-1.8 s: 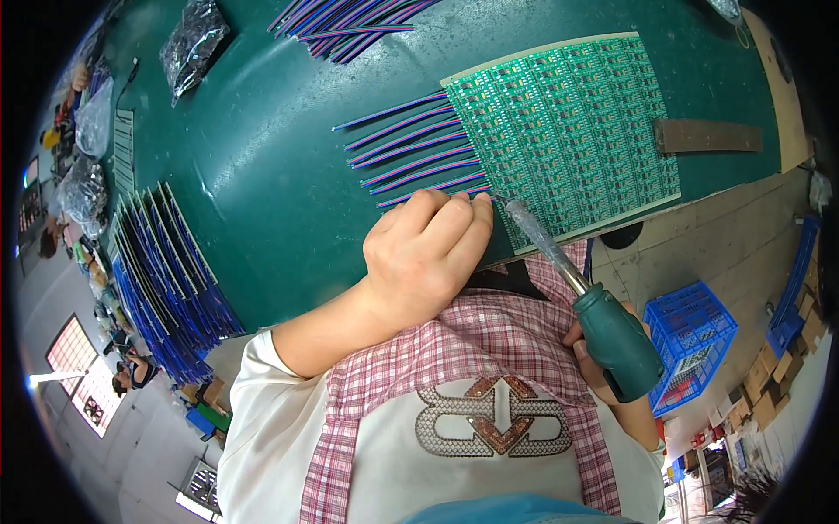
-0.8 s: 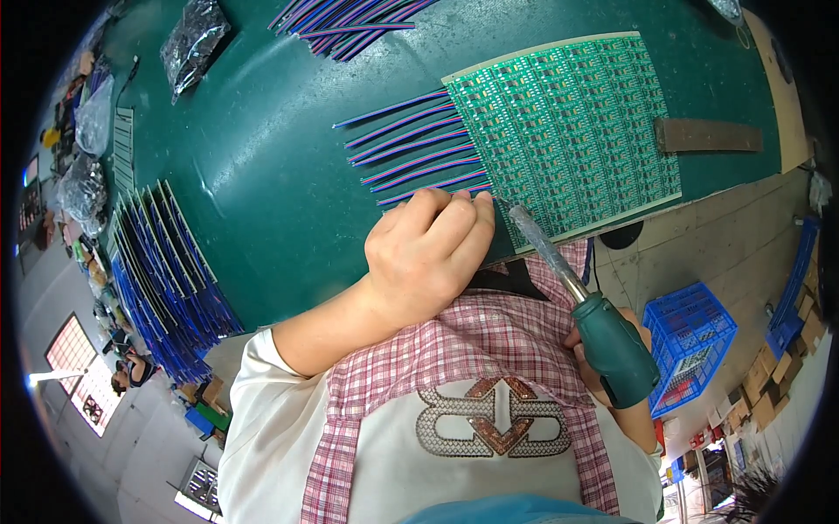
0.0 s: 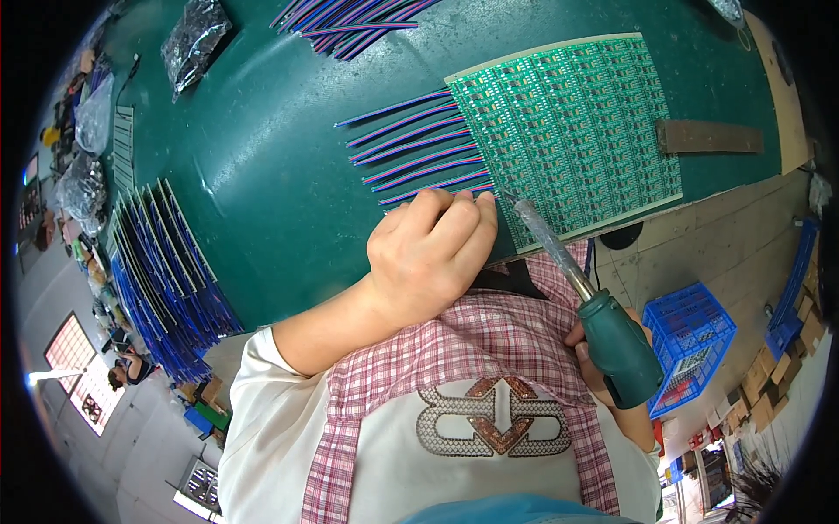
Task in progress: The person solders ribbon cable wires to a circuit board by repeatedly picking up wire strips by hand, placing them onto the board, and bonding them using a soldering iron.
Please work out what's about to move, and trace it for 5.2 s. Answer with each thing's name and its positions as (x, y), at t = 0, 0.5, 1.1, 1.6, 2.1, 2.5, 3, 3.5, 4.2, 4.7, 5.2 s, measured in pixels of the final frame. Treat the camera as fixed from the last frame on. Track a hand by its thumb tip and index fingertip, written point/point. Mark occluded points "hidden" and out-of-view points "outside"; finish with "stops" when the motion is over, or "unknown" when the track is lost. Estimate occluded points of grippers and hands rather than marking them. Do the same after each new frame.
green soldering gun: (604, 318) (605, 324) (609, 322) (611, 325) (647, 310) hidden (644, 310) (620, 325) (627, 299) (621, 294) (629, 282)
left hand: (475, 214)/(487, 202) (473, 219)/(488, 199) (476, 214)/(486, 206) (473, 226)/(489, 198) (473, 217)/(487, 199) (473, 223)/(490, 197) (465, 230)/(483, 198) (446, 193)/(458, 173) (385, 44)/(387, 29) (375, 51)/(378, 33) (411, 20)/(409, 3)
right hand: (580, 339)/(578, 337) (580, 344)/(578, 341) (570, 348)/(573, 329) (581, 350)/(582, 340) (591, 337)/(601, 317) (772, 101)/(767, 99) (594, 331)/(598, 318) (584, 339)/(587, 332) (581, 326)/(596, 298) (576, 322)/(584, 306) (581, 312)/(585, 298)

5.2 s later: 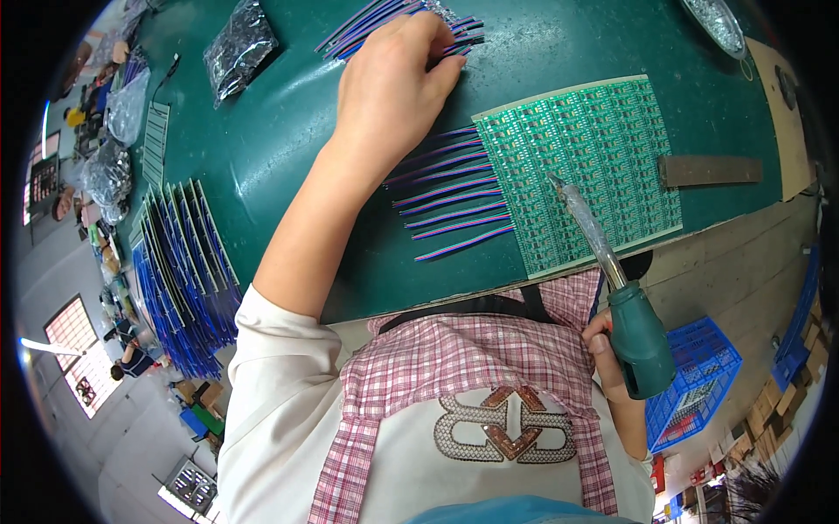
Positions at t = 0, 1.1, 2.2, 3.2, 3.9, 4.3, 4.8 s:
green soldering gun: (632, 309) (616, 344) (616, 354) (609, 353) (607, 354) (611, 354) (620, 354)
multicolored ribbon wire strip: (446, 51) (495, 231) (502, 231) stops
left hand: (444, 59)/(442, 42) (491, 249)/(506, 235) (493, 256)/(509, 237) (490, 251)/(509, 235) (491, 257)/(508, 234) stops
right hand: (586, 338)/(590, 325) (579, 364)/(586, 349) (584, 371)/(587, 365) (576, 374)/(585, 361) (583, 366)/(586, 366) (584, 367)/(587, 366) (580, 375)/(587, 363)

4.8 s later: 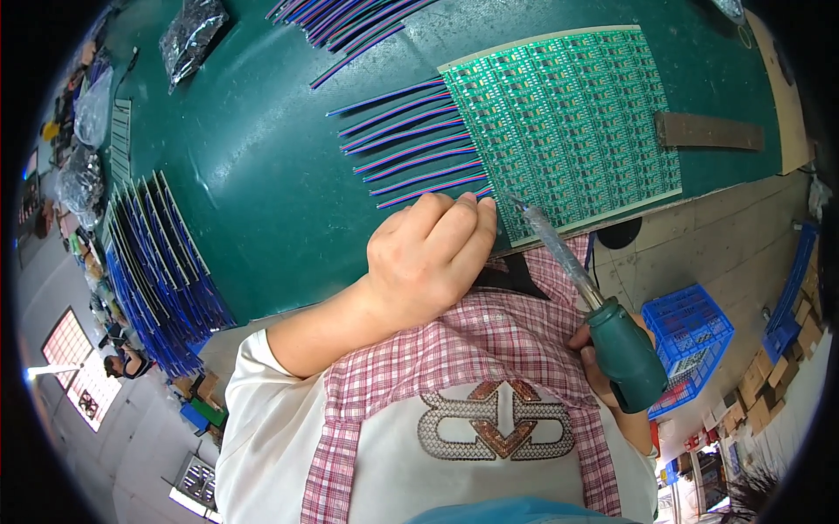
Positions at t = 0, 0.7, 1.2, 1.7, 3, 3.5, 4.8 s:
green soldering gun: (613, 326) (616, 323) hidden (767, 199) (617, 317) (616, 318) (632, 304)
multicolored ribbon wire strip: (481, 194) (482, 193) (480, 193) (445, 222) stops
multicolored ribbon wire strip: (355, 54) (355, 54) (355, 54) (355, 54) (355, 54) (355, 54) (394, 27)
left hand: (470, 232)/(488, 199) (471, 227)/(487, 200) (474, 230)/(487, 199) (456, 205)/(457, 186) (470, 223)/(486, 189) (470, 224)/(486, 191) (383, 22)/(381, 14)
right hand: (572, 349)/(579, 336) (574, 344)/(584, 324) (780, 171)/(781, 156) (718, 243)/(721, 202) (572, 344)/(575, 332) (575, 341)/(578, 331) (583, 330)/(584, 324)

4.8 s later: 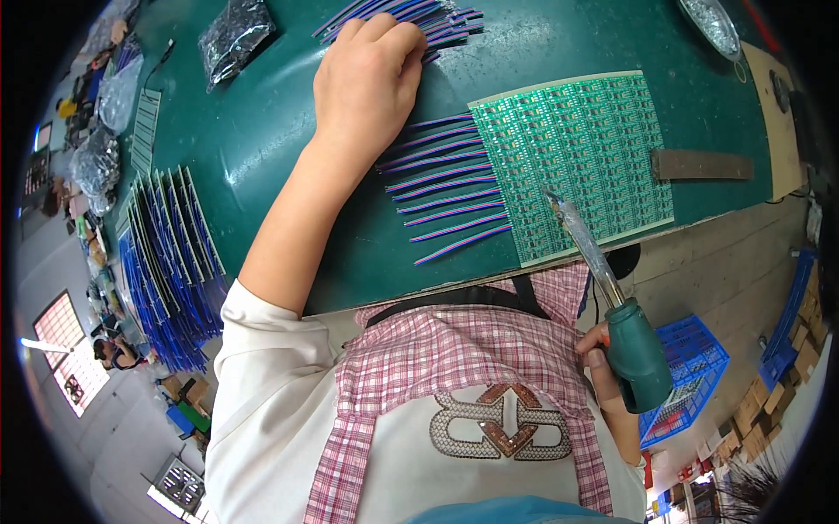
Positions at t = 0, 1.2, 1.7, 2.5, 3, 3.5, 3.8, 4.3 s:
green soldering gun: (629, 326) (612, 315) (612, 334) (602, 339) (604, 344) stops
multicolored ribbon wire strip: (429, 58) (406, 73) (496, 234) (484, 242) stops
left hand: (420, 52)/(419, 45) (405, 101)/(405, 87) (490, 247)/(501, 241) (490, 253)/(504, 237) (487, 255)/(503, 238) unknown
right hand: (582, 350)/(583, 345) (572, 342)/(577, 326) (570, 359)/(587, 334) (578, 361)/(578, 354) (578, 364)/(580, 359) (581, 366)/(581, 360) (580, 367)/(581, 360) (574, 373)/(579, 356)

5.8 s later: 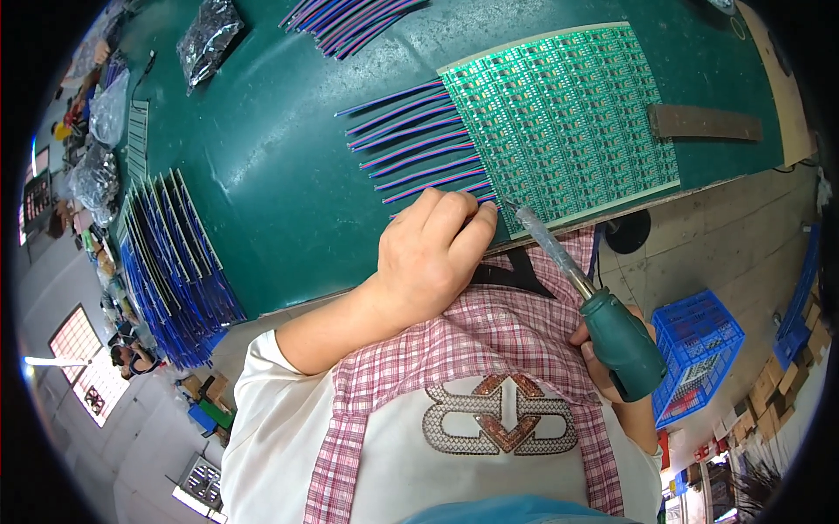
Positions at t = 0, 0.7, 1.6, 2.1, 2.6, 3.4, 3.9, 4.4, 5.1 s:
green soldering gun: (608, 316) (615, 319) (610, 317) (641, 306) hidden (747, 186) (666, 267) (622, 309) (610, 320)
multicolored ribbon wire strip: hidden hidden hidden hidden hidden hidden (358, 43) (491, 206) (493, 206)
left hand: (476, 226)/(491, 209) (481, 227)/(496, 203) (479, 231)/(495, 206) (482, 229)/(498, 204) (468, 227)/(486, 208) (415, 9)/outside (366, 40)/(369, 20) (477, 229)/(491, 218) (477, 233)/(492, 219)
right hand: (583, 337)/(584, 327) (582, 341)/(585, 337) (585, 338)/(585, 333) (599, 332)/(603, 318) (744, 80)/(744, 69) (696, 219)/(716, 184) (618, 303)/(628, 254) (579, 349)/(590, 322) (584, 342)/(589, 345)

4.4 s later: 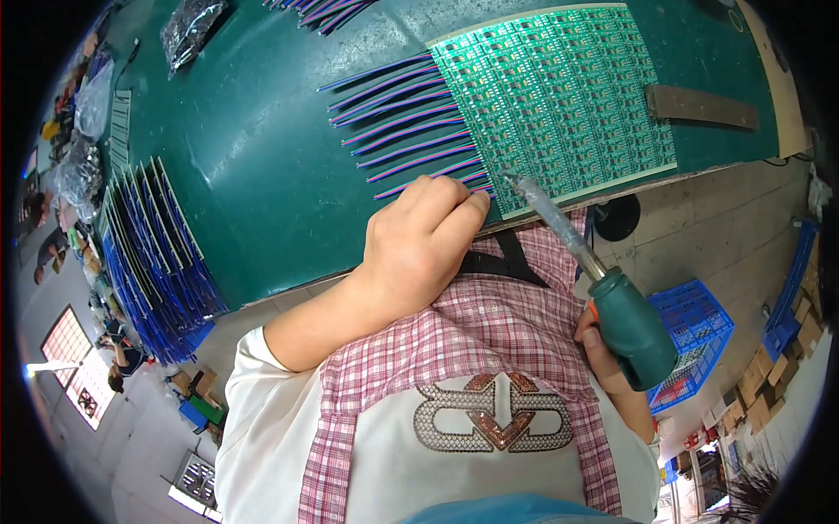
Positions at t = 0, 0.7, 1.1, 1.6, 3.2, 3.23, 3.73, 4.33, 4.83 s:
green soldering gun: (616, 296) (604, 307) (605, 310) (607, 314) (606, 318) (606, 318) (617, 311) (622, 296) (613, 303)
multicolored ribbon wire strip: (480, 190) (482, 190) (483, 189) (483, 190) (482, 190) (481, 190) (481, 189) (457, 214) (457, 214)
left hand: (466, 212)/(482, 200) (466, 216)/(483, 202) (464, 218)/(484, 200) (467, 215)/(484, 200) (472, 227)/(489, 200) (472, 228)/(489, 200) (470, 229)/(487, 202) outside (478, 205)/(484, 197)
right hand: (573, 337)/(583, 309) (577, 329)/(583, 333) (576, 333)/(582, 333) (579, 335)/(585, 339) (581, 335)/(584, 338) (580, 334)/(584, 338) (578, 337)/(586, 324) (576, 330)/(593, 301) (581, 330)/(586, 323)

